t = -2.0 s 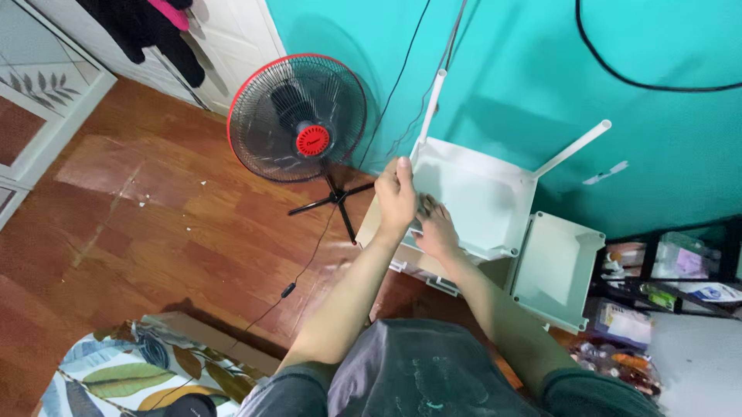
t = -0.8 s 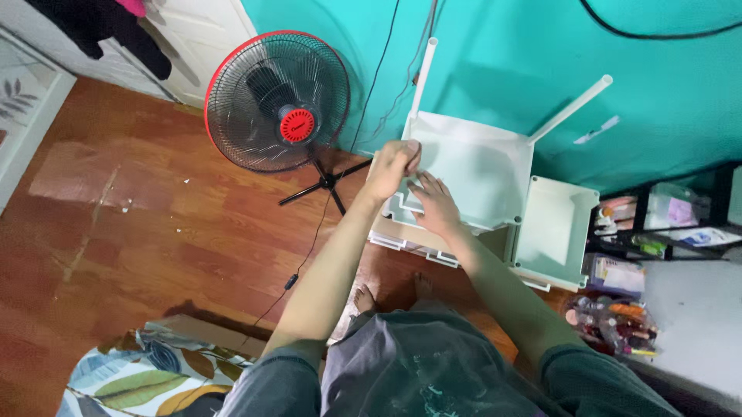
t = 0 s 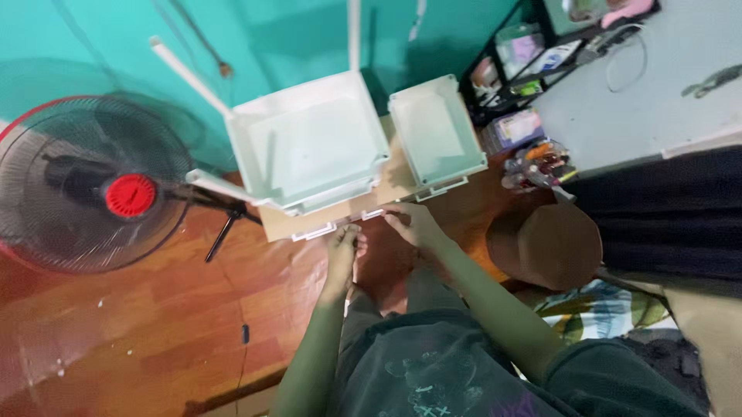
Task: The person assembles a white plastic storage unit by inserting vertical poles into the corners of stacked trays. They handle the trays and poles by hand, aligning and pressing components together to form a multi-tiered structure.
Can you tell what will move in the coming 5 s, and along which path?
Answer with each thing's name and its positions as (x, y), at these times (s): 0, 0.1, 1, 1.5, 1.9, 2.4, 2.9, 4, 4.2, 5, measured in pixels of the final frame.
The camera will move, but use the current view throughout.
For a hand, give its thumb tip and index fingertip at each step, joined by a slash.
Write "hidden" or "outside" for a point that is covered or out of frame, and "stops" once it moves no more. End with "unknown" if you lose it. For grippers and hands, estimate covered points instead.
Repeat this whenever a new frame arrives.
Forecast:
white plastic pole: hidden hidden (415, 147) (415, 147) (421, 144) (440, 142) (446, 152) (354, 214) (363, 196) (397, 127)
left hand: (354, 229)/(359, 231) (386, 226)/(390, 227) (451, 199)/(456, 204) (434, 163)/(425, 164) (433, 151)/(424, 151) (435, 143)/(423, 141) (454, 149)/(454, 152) (339, 263)/(331, 255) (347, 234)/(337, 227) (373, 182)/(355, 174)
right hand: (387, 218)/(382, 209) (429, 211)/(423, 201) (501, 163)/(491, 167) (460, 142)/(457, 148) (432, 143)/(437, 140) (452, 137)/(456, 132) (499, 126)/(491, 116) (395, 189)/(384, 182) (405, 171)/(395, 164) (411, 115)/(406, 117)

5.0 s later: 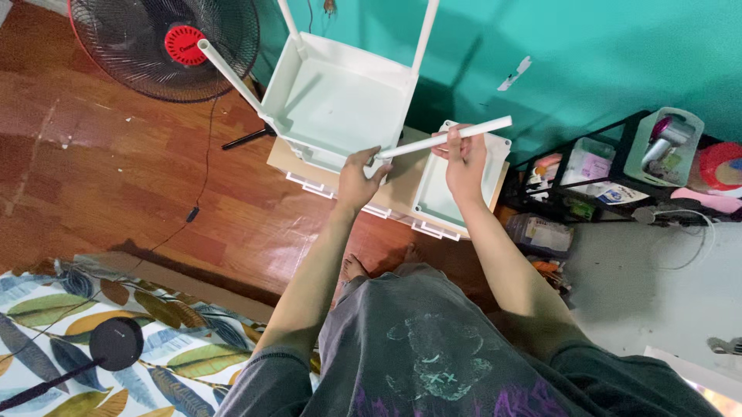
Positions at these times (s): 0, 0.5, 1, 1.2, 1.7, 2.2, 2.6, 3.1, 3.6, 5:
white plastic pole: (443, 138) (408, 133) (392, 136) (394, 133) (401, 138) (395, 142) (395, 143) (399, 141) (400, 148) (394, 142)
left hand: (387, 166)/(377, 148) (385, 160)/(379, 150) (382, 163)/(377, 145) (374, 138)/(371, 120) (414, 98)/(422, 120) (405, 97)/(415, 122) (421, 98)/(404, 130) (410, 108)/(417, 127) (410, 117)/(418, 133) (401, 111)/(411, 135)
right hand: (454, 130)/(451, 130) (408, 135)/(413, 126) (389, 137)/(393, 126) (416, 128)/(418, 108) (390, 123)/(396, 119) (384, 129)/(389, 131) (382, 137)/(394, 121) (389, 117)/(403, 105) stops

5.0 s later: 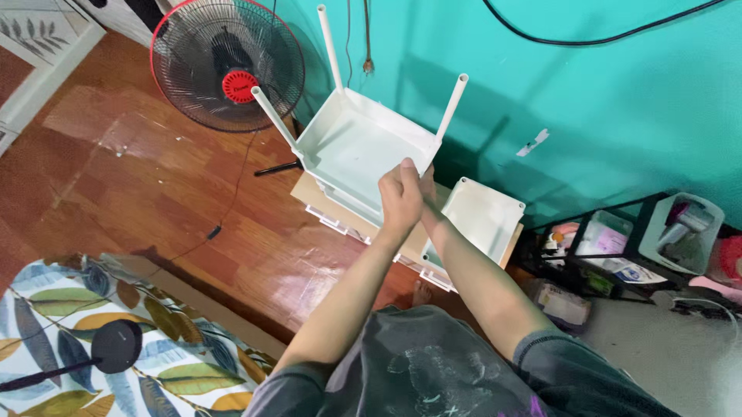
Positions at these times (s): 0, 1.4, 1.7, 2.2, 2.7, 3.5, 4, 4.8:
left hand: (408, 163)/(415, 185) (425, 163)/(420, 182) (419, 164)/(417, 185) (425, 171)/(413, 187) (416, 162)/(425, 181) (423, 164)/(423, 185) (411, 169)/(419, 188) (419, 159)/(420, 182)

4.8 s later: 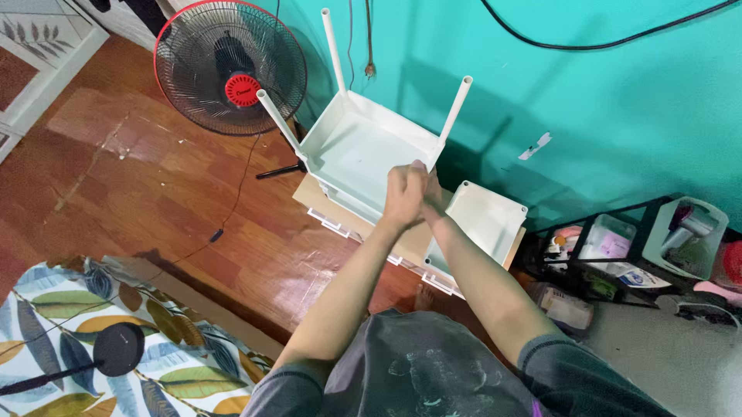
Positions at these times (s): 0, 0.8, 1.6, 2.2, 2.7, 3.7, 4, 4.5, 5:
white plastic pole: (415, 191) (415, 201) (413, 199) (441, 221) stops
white plastic tray: (482, 229) (482, 229) (482, 229) (482, 229) (482, 229) (611, 241) (659, 255) outside outside
left hand: (420, 163)/(421, 186) (425, 171)/(418, 190) (426, 170)/(412, 193) (390, 240)/(390, 255) (444, 275)/(440, 283) (472, 265)/(468, 262) (490, 260)/(483, 253) (529, 289)/(509, 261) (511, 287)/(511, 266)
right hand: (404, 173)/(417, 157) (406, 177)/(417, 166) (410, 172)/(414, 172) (447, 247)/(452, 237) (522, 291)/(518, 286) (538, 290)/(541, 292) (555, 289)/(550, 286) (584, 295)/(575, 289) (693, 329)/(656, 302)

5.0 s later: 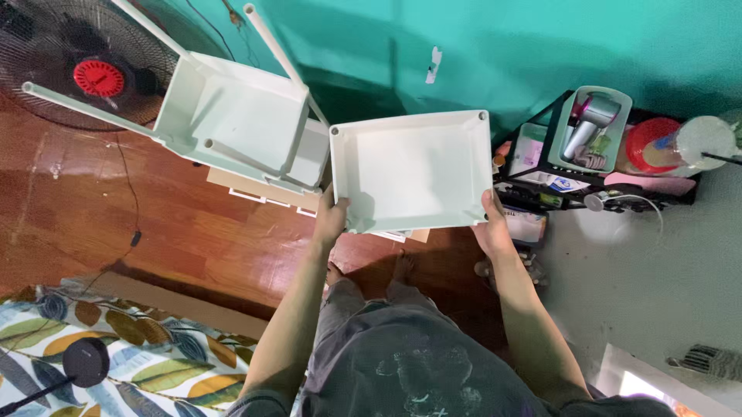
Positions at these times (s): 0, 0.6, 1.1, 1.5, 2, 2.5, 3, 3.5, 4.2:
white plastic tray: (412, 173) (408, 113) (271, 50) (151, 28) (100, 63) (122, 130) (145, 185) (159, 207) (190, 169)
left hand: (346, 199)/(348, 180) (258, 164)/(276, 132) (21, 104)/(85, 96) outside outside outside outside (27, 181)/(74, 192) (28, 166)/(61, 161)
right hand: (491, 191)/(476, 177) (496, 176)/(473, 154) (306, 150)/(312, 97) (113, 121)/(155, 56) (49, 97)/(78, 62) (64, 178)/(84, 132) (117, 198)/(157, 184) (101, 227)/(117, 199) (152, 183)/(177, 193)

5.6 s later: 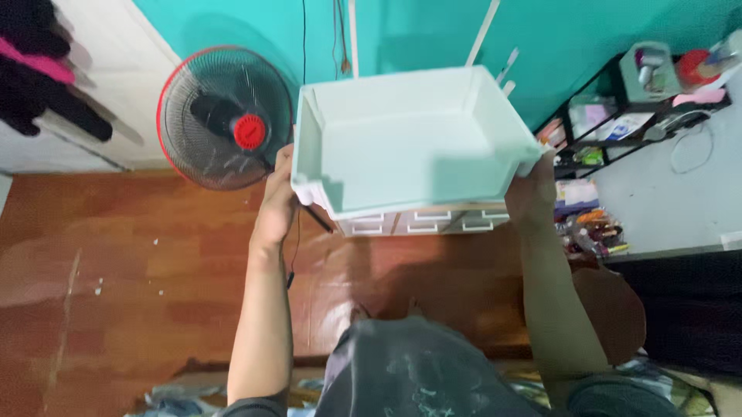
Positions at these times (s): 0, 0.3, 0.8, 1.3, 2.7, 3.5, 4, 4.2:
white plastic tray: (412, 141) (433, 63) (445, 16) (437, 24) (440, 42) (445, 41) (427, 46) (427, 46)
left hand: (300, 167)/(315, 148) (298, 78)/(321, 59) (328, 27)/(345, 7) (337, 46)/(343, 25) (359, 42)/(357, 9) (540, 78)/(556, 67) (505, 50)/(514, 25) (398, 9)/outside
right hand: (549, 157)/(520, 134) (599, 102)/(550, 74) (564, 48)/(545, 16) (537, 43)/(515, 20) (540, 70)/(533, 47) (524, 99)/(524, 93) (552, 69)/(564, 47) (474, 43)/(479, 13)

